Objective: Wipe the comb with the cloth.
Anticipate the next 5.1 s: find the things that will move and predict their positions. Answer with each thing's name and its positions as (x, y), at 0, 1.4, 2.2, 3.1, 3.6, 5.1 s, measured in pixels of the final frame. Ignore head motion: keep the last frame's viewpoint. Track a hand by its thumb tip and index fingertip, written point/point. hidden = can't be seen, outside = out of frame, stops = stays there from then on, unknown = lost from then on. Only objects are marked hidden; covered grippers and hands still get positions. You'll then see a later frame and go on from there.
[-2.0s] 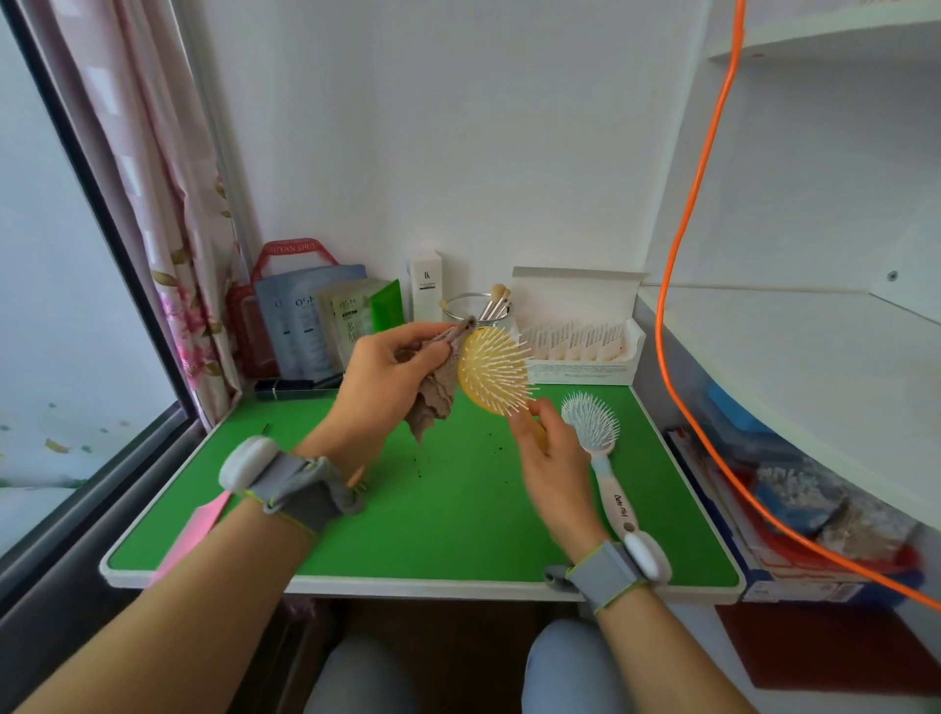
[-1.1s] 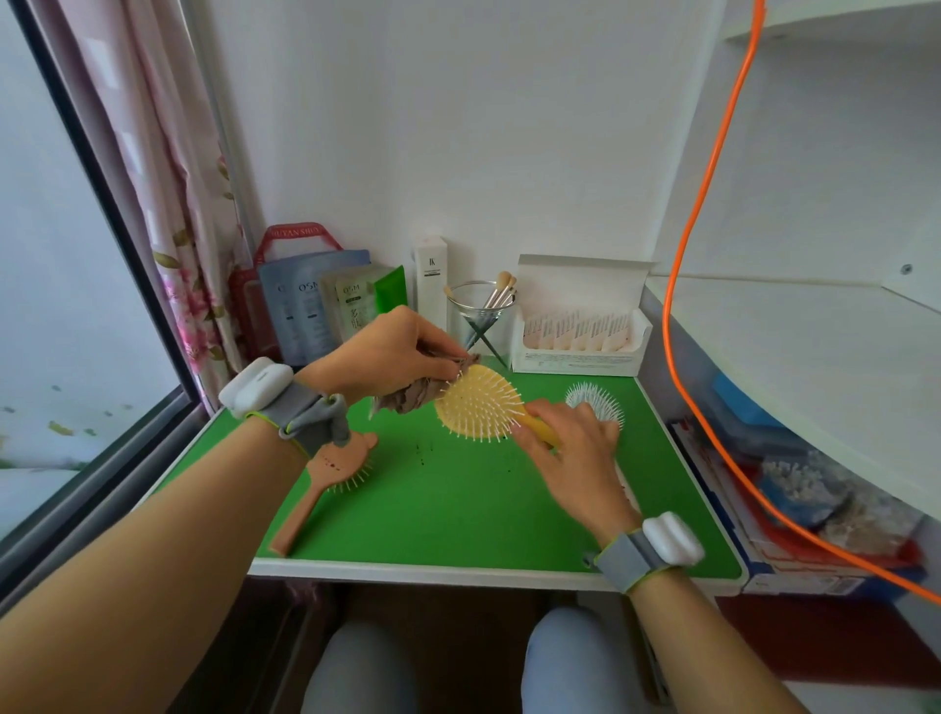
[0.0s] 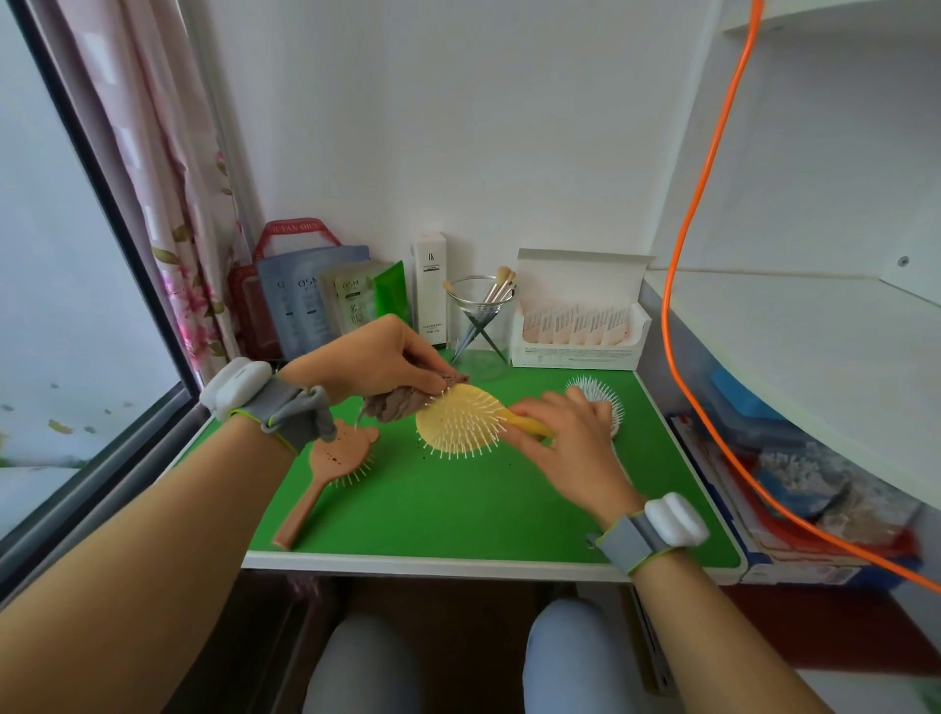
yellow hairbrush: (473, 421) (465, 457) (488, 441) (512, 394) (521, 357) (550, 433)
grey-brown cloth: (397, 402) (445, 425) (433, 423) (426, 400) (461, 383) (493, 457)
left hand: (443, 383)/(457, 376) (496, 422)/(497, 416) (485, 407)/(486, 407) (462, 367)/(466, 362) (467, 339)/(472, 338) (496, 415)/(494, 408)
right hand: (501, 426)/(500, 412) (482, 442)/(505, 382) (507, 431)/(536, 377) (533, 402)/(569, 368) (537, 379)/(558, 375) (550, 480)/(565, 460)

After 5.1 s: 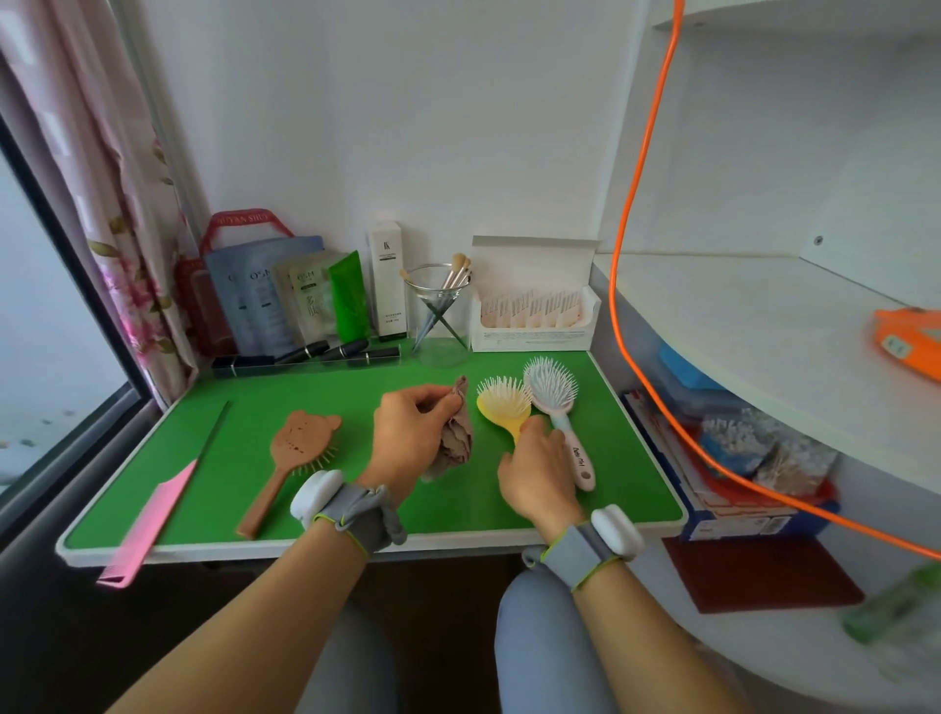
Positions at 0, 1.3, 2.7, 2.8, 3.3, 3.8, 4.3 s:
wooden bear-shaped hairbrush: (290, 456) (225, 505) (374, 384) (393, 367) (434, 319) (463, 297) (465, 303)
grey-brown cloth: (454, 436) (276, 524) (344, 461) (356, 445) (406, 365) (434, 298) (442, 294)
left hand: (455, 395)/(454, 389) (289, 477)/(261, 482) (359, 429)/(367, 426) (364, 412)/(369, 413) (399, 318)/(400, 306) (449, 305)/(453, 286) (439, 294)/(445, 275)
right hand: (509, 454)/(524, 435) (328, 472)/(320, 450) (410, 389)/(411, 403) (427, 375)/(422, 389) (461, 349)/(460, 362) (481, 327)/(476, 347) (495, 319)/(478, 354)

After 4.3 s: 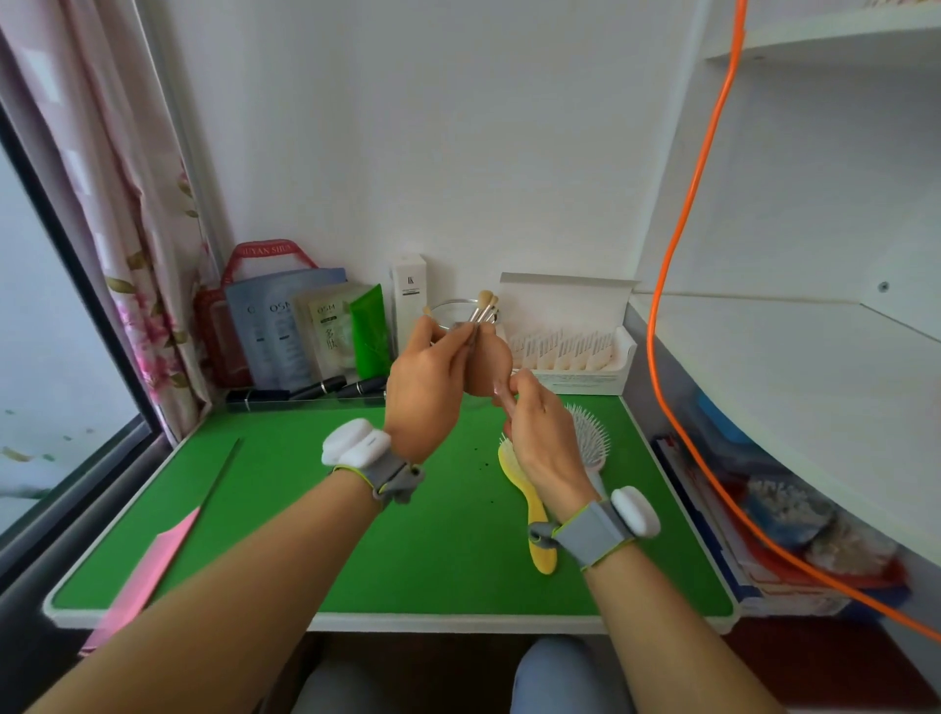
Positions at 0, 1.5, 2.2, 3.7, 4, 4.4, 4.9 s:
wooden bear-shaped hairbrush: (496, 378) (506, 383) (505, 393) (521, 403) (519, 406) (510, 415) (495, 416)
grey-brown cloth: (468, 342) (503, 402) (479, 393) (494, 420) (477, 422) (463, 444) (447, 428)
left hand: (464, 343)/(471, 321) (507, 429)/(529, 391) (488, 419)/(508, 383) (480, 459)/(510, 413) (473, 454)/(502, 416) (460, 395)/(469, 375) (439, 385)/(451, 362)
right hand: (524, 372)/(504, 409) (554, 367)/(504, 402) (534, 383)/(494, 422) (541, 407)/(520, 442) (537, 410)/(516, 442) (524, 415)/(513, 452) (512, 413)/(501, 452)

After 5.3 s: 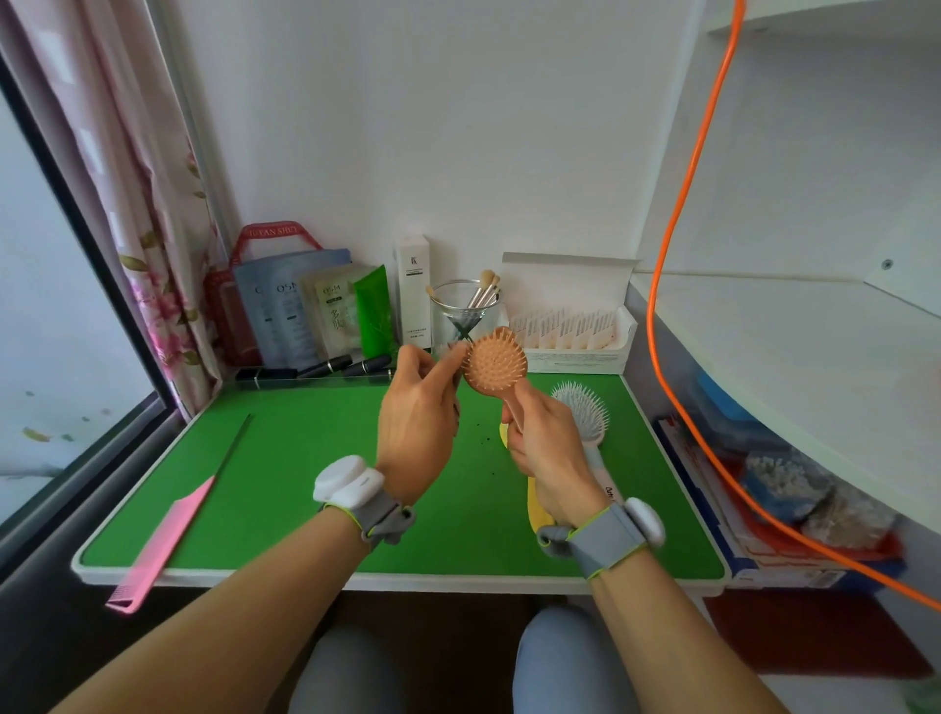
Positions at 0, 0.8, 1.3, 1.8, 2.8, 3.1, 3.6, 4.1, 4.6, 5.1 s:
wooden bear-shaped hairbrush: (503, 383) (494, 393) (480, 403) (474, 416) (493, 379) (496, 373) (470, 382) (492, 402) (493, 394) (481, 399)
grey-brown cloth: (456, 395) (436, 368) (437, 377) (402, 406) (455, 406) (470, 407) (459, 434) (454, 437) (474, 443) (462, 453)
left hand: (449, 368)/(461, 342) (432, 332)/(444, 316) (443, 346)/(457, 347) (439, 367)/(456, 364) (450, 361)/(462, 361) (463, 364)/(473, 364) (466, 393)/(478, 390) (468, 405)/(481, 396) (493, 401)/(499, 435) (487, 415)/(483, 438)
right hand: (518, 383)/(506, 421) (508, 387)/(511, 434) (493, 394)/(494, 438) (488, 406)/(496, 451) (507, 380)/(499, 416) (509, 375)/(489, 397) (496, 399)/(490, 427) (503, 364)/(504, 381) (497, 360)/(505, 375) (489, 371)/(497, 384)

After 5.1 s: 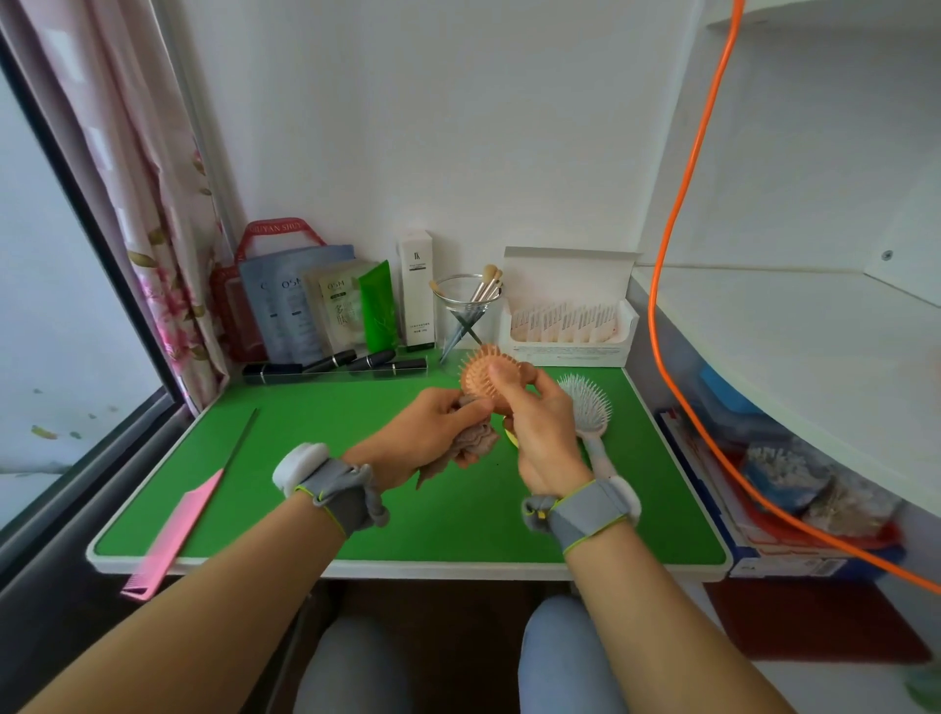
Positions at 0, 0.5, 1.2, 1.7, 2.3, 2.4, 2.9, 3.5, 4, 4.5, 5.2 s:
wooden bear-shaped hairbrush: (485, 390) (492, 389) (499, 354) (529, 363) (472, 388) (485, 374) (474, 383) (479, 395) (416, 398) (355, 412) (350, 432)
grey-brown cloth: (468, 443) (476, 417) (474, 407) (447, 357) (440, 342) (470, 343) (456, 360) (385, 421) (408, 436) (423, 436) (446, 435)
left hand: (492, 405)/(488, 428) (495, 408)/(479, 410) (481, 392)/(477, 396) (452, 359)/(439, 338) (450, 336)/(453, 313) (470, 355)/(472, 324) (460, 368)/(455, 332) (393, 417)/(384, 402) (432, 469)/(424, 428) (399, 488)/(402, 465) (429, 571)/(419, 527)
right hand: (493, 362)/(500, 375) (499, 360)/(515, 374) (492, 371)/(489, 383) (524, 370)/(495, 378) (479, 386)/(459, 435) (484, 382)/(480, 422) (475, 393)/(471, 435) (488, 406)/(460, 424) (421, 408)/(403, 433) (364, 408)/(366, 410) (367, 421)/(375, 422)

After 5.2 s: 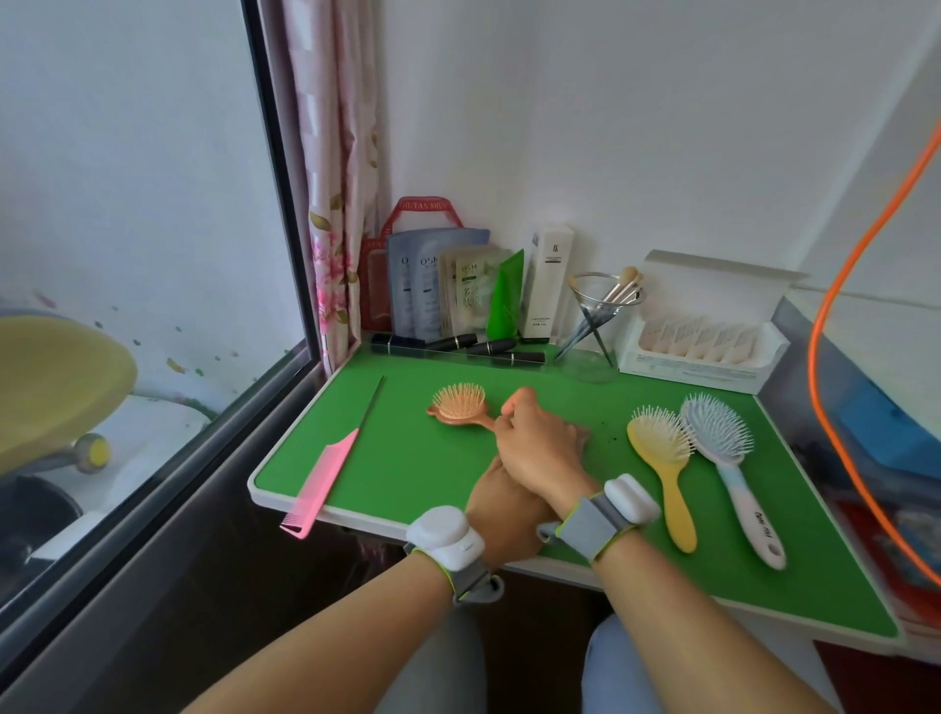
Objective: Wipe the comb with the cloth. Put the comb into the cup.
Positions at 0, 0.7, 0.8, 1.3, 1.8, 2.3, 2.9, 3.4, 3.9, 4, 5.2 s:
grey-brown cloth: (579, 436) (593, 460) (598, 454) (606, 433) (635, 432) (609, 408) (627, 420) (676, 446) (813, 530) (825, 543) (822, 572)
left hand: (550, 568)/(542, 522) (580, 436)/(588, 414) (582, 423)/(587, 405) (586, 378)/(592, 379) (622, 410)/(626, 413) (560, 350)/(562, 350) (642, 420)/(632, 403) (673, 408)/(684, 403) (782, 477)/(787, 482) (798, 490)/(792, 491) (836, 583)/(795, 525)
right hand: (500, 408)/(506, 409) (614, 408)/(605, 420) (625, 408)/(609, 422) (635, 401)/(627, 413) (629, 376)/(636, 378) (646, 375)/(638, 381) (648, 377)/(636, 394) (715, 414)/(687, 415) (854, 499)/(860, 480) (873, 513)/(873, 499) (892, 546)/(872, 527)

